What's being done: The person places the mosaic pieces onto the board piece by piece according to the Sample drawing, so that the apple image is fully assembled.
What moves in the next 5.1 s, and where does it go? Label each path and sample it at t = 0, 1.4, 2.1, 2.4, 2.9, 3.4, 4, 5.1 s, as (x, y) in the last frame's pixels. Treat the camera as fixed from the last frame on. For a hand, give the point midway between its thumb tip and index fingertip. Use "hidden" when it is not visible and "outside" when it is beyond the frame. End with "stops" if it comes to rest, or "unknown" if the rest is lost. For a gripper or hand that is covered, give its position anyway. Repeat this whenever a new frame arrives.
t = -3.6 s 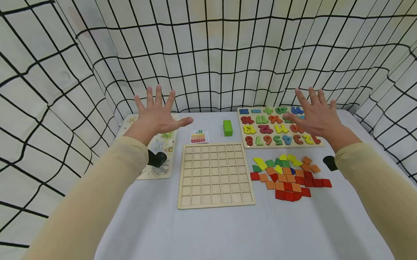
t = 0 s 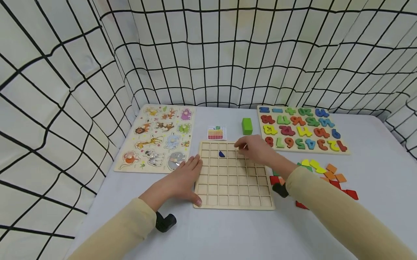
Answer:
green quarter-circle mosaic piece: (300, 165) (300, 164) (273, 153) (251, 150) (231, 146) stops
right hand: (230, 149) (287, 166) (261, 155) (243, 149) (224, 143) (223, 143) (223, 146) (280, 166)

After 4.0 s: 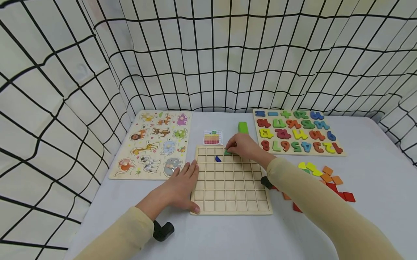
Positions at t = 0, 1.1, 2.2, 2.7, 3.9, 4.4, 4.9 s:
green square mosaic piece: hidden (287, 169) (237, 150) stops
right hand: (219, 150) (276, 170) (229, 148) (228, 150) (290, 171) (262, 174) (264, 174)

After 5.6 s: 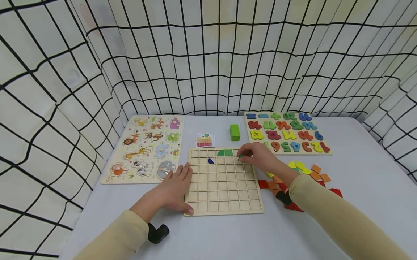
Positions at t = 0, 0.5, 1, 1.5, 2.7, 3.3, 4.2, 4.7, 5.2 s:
green quarter-circle mosaic piece: (240, 157) (229, 159) stops
green square mosaic piece: (297, 170) (297, 170) (297, 170) (297, 170) (294, 170) (225, 159) (219, 161) stops
right hand: (231, 158) (222, 157) (221, 159) (232, 156) (282, 169) (219, 158) (213, 164) (218, 162) (268, 156)

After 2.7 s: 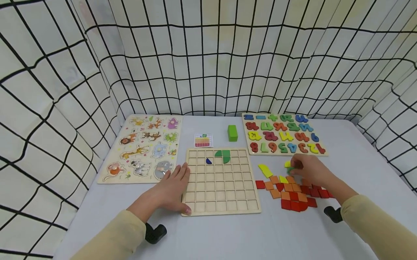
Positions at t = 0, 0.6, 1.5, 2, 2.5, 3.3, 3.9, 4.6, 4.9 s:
green square mosaic piece: (291, 170) (223, 159) (217, 161) stops
yellow quarter-circle mosaic piece: (263, 168) (263, 168) (263, 168) (263, 168) (263, 168) (262, 167) (248, 158) (195, 167) (192, 169)
right hand: (279, 170) (217, 158) (211, 164) (216, 162) (265, 157) (252, 168) (237, 160) (187, 164) (184, 166)

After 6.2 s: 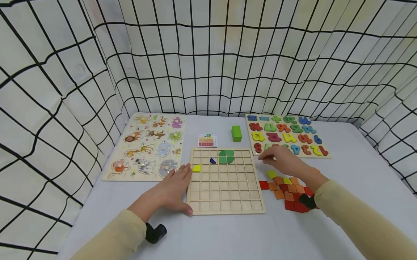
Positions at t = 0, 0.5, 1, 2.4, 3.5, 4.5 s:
yellow square mosaic piece: (272, 174) (271, 173) (246, 166) (204, 168) stops
yellow quarter-circle mosaic piece: (292, 166) (292, 166) (292, 166) (292, 166) (291, 166) (217, 167)
right hand: (250, 162) (260, 174) (237, 165) (196, 168) (280, 167) (211, 165)

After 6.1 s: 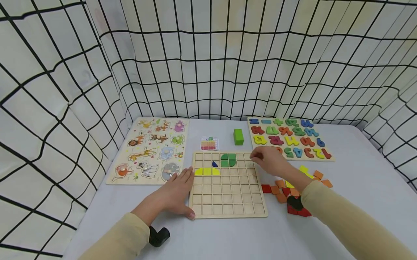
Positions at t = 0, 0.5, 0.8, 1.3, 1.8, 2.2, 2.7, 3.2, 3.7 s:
yellow quarter-circle mosaic piece: (289, 185) (289, 185) (288, 181) (277, 170) (229, 172) (225, 173) stops
right hand: (243, 160) (274, 180) (277, 183) (265, 172) (222, 169) (215, 171) (216, 172) (245, 162) (293, 166)

